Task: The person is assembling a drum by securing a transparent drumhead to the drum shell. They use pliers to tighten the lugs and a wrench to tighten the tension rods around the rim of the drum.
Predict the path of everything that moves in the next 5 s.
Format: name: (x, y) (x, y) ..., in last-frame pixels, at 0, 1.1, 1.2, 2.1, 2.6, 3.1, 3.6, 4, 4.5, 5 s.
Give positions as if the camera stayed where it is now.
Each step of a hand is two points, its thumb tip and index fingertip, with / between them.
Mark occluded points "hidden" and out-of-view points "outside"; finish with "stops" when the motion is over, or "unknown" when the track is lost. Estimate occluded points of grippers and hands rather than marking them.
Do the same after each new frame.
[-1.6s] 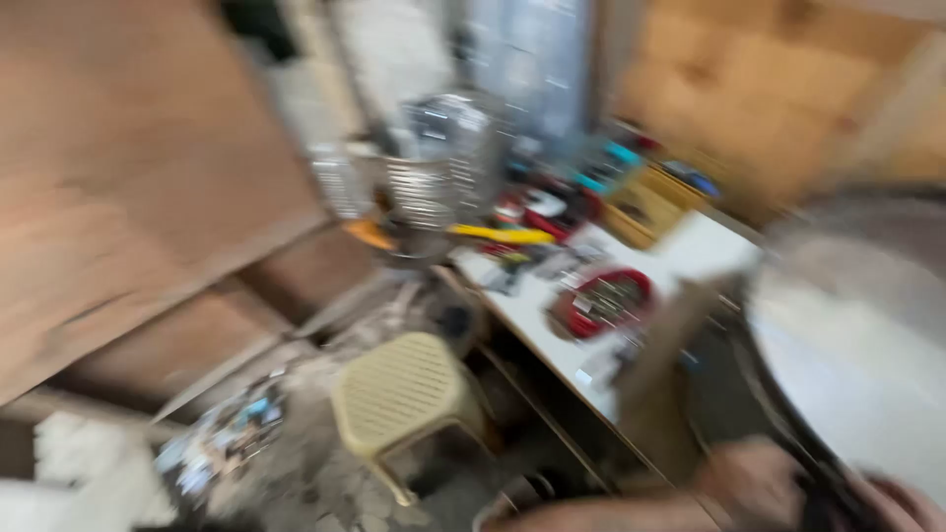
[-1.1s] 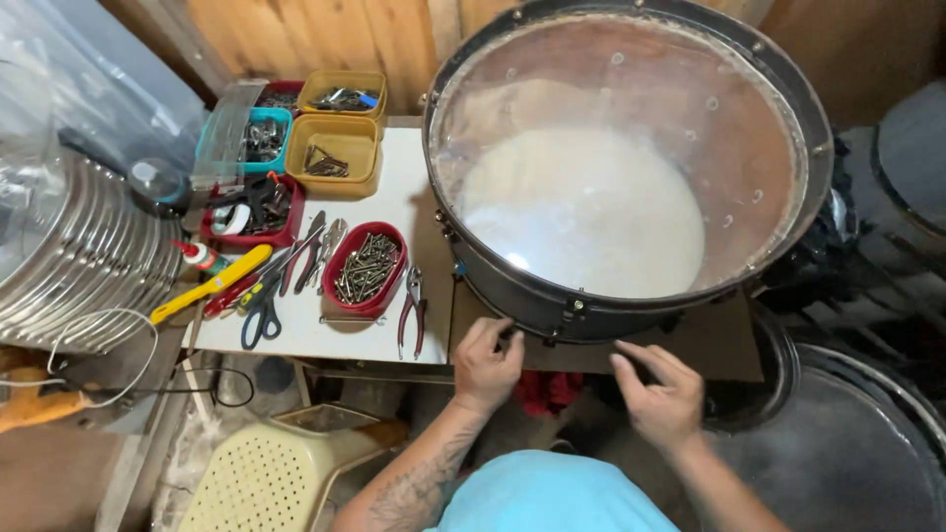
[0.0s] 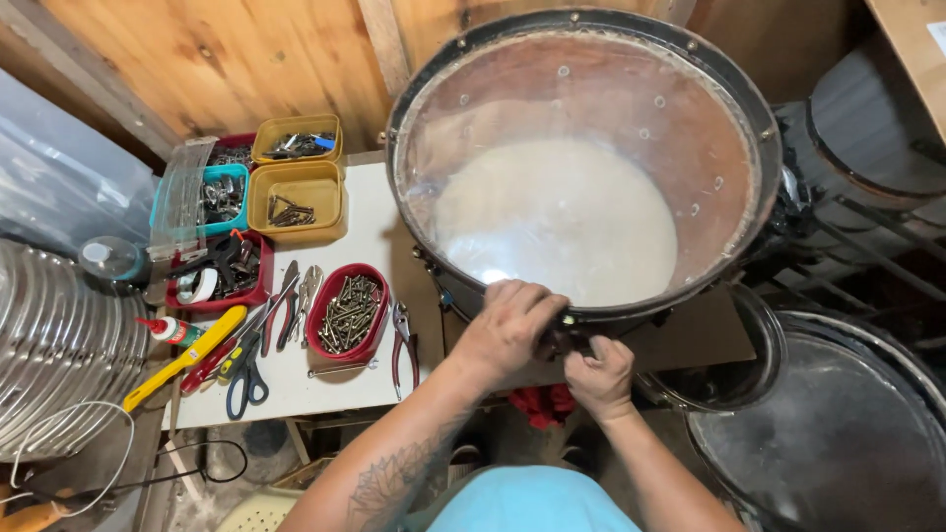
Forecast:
black drum with transparent drumhead: (581, 174) (593, 175) (594, 174) (595, 177) (592, 181) (595, 184) (594, 181) (606, 180) (600, 182) (598, 188)
red-handled pliers: (404, 343) (404, 343) (404, 343) (404, 343) (404, 343) (404, 343) (404, 343) (404, 343) (427, 361) (573, 401)
left hand: (564, 334)/(568, 304) (581, 333)/(583, 326) (579, 331)/(584, 325) (548, 320)/(555, 305) (559, 293)/(524, 322) (534, 313)/(531, 342) (576, 361)/(556, 364) (436, 363)/(431, 363) (454, 382)/(450, 386) (572, 469)/(608, 425)
right hand: (579, 353)/(594, 369) (574, 346)/(595, 367) (573, 346)/(591, 365) (571, 343)/(581, 345) (654, 286)/(649, 326) (654, 294)/(649, 321) (657, 292)/(648, 320) (656, 292)/(650, 323) (655, 292)/(648, 321) (658, 293)/(642, 324)

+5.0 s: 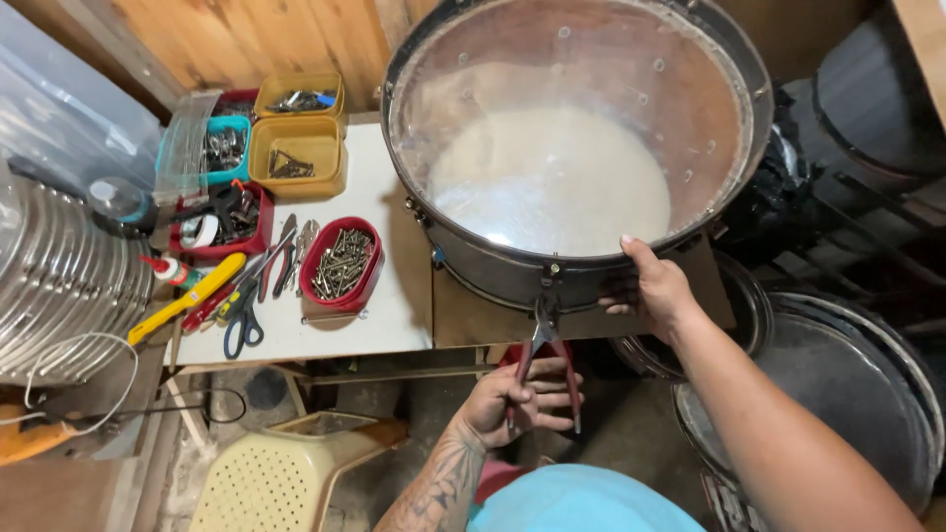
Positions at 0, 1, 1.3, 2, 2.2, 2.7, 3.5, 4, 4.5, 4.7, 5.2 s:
left hand: (529, 399)/(570, 365) (508, 383)/(562, 337) (500, 377)/(555, 337) (508, 369)/(550, 348) (514, 369)/(554, 348) (510, 363)/(563, 335) (521, 359)/(545, 349) (521, 354)/(547, 345) (527, 350)/(580, 330) stops

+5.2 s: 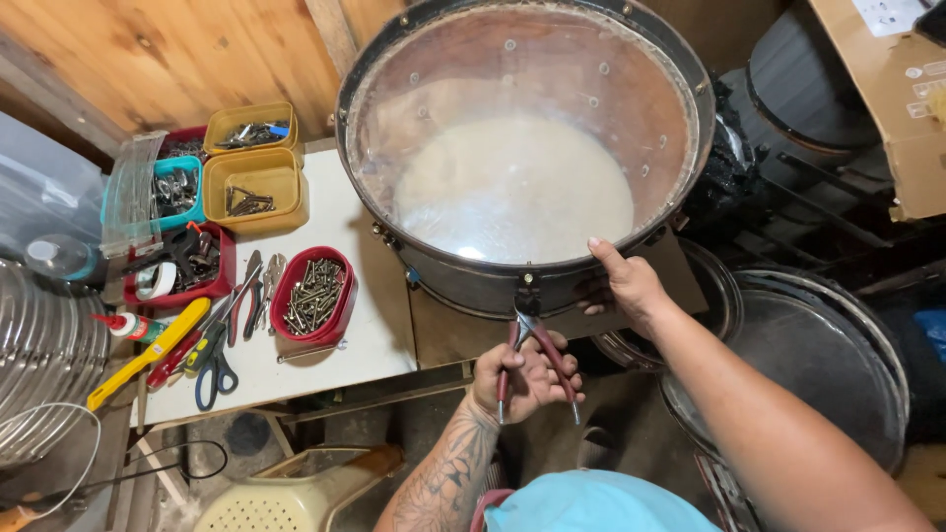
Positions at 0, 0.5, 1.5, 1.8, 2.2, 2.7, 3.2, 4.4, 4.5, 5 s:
black drum with transparent drumhead: (525, 148) (528, 143) (531, 141) (535, 143) (537, 139) (540, 140) (539, 139) (526, 139) (529, 138) (542, 127)
red-handled pliers: (529, 344) (480, 360) (416, 326) (416, 326) (413, 323) stops
left hand: (517, 363)/(564, 340) (496, 373)/(480, 377) (530, 317)/(522, 319) (529, 317)/(518, 321) (426, 358)/(407, 335) (528, 310)/(521, 313) (529, 311)/(527, 313) (531, 269)/(528, 259) (532, 271)/(528, 260) (540, 272)/(525, 267)
right hand: (588, 243)/(588, 276) (594, 236)/(581, 281) (595, 239)/(595, 281) (596, 240)/(593, 277) (593, 238)/(591, 273) (580, 230)/(586, 279) (590, 239)/(590, 277) (535, 310)/(542, 309) (535, 308)/(545, 313) (536, 306)/(535, 302)

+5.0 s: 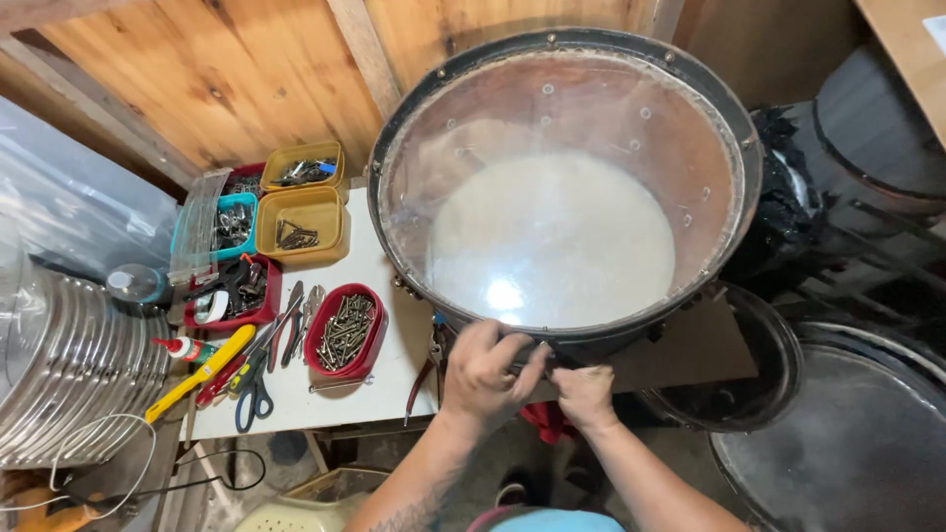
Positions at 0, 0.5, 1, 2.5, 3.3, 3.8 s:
black drum with transparent drumhead: (562, 195) (554, 201) (535, 204) stops
left hand: (544, 353)/(531, 346) (545, 347)/(526, 361) (507, 343)/(499, 348) (502, 356)/(509, 322) stops
right hand: (555, 368)/(553, 365) (550, 361)/(562, 380) (542, 362)/(542, 360) (542, 361)/(555, 355) (540, 353)/(555, 352) (540, 361)/(555, 360)

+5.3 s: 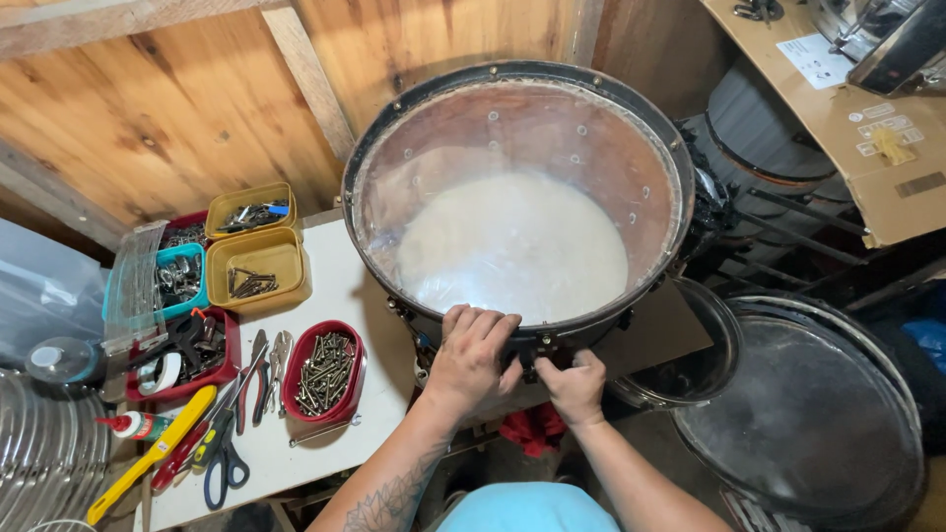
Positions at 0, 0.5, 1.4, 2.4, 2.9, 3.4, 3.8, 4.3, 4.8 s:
right hand: (541, 360)/(557, 358) (533, 351)/(545, 349) (540, 353)/(551, 351) (544, 357)/(555, 353) (545, 357)/(558, 353) (542, 358)/(557, 352) (542, 359)/(554, 354) (534, 352)/(547, 343) (536, 352)/(549, 341)

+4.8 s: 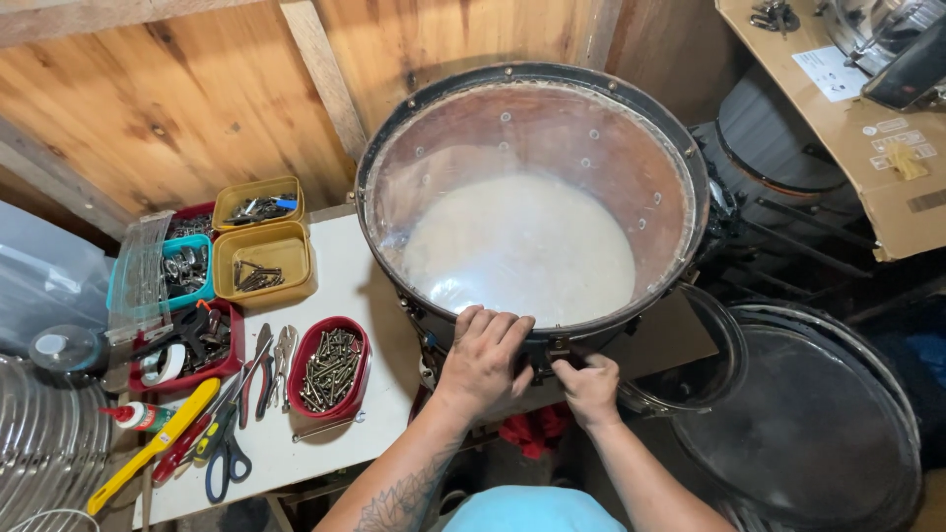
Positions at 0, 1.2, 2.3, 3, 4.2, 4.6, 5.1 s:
black drum with transparent drumhead: (531, 214) (531, 215) (531, 216) (545, 208) (543, 222) stops
left hand: (527, 362)/(530, 321) (527, 363)/(531, 321) (487, 412)/(464, 377) (411, 344)/(406, 336) (398, 274)/(407, 274) (446, 357)/(443, 338) (464, 392)/(460, 404)
right hand: (546, 354)/(559, 343) (546, 354)/(557, 349) (694, 242)/(681, 249) (615, 235)/(616, 221) (703, 296)/(679, 293) (710, 302)/(683, 306) (689, 311)/(700, 302)

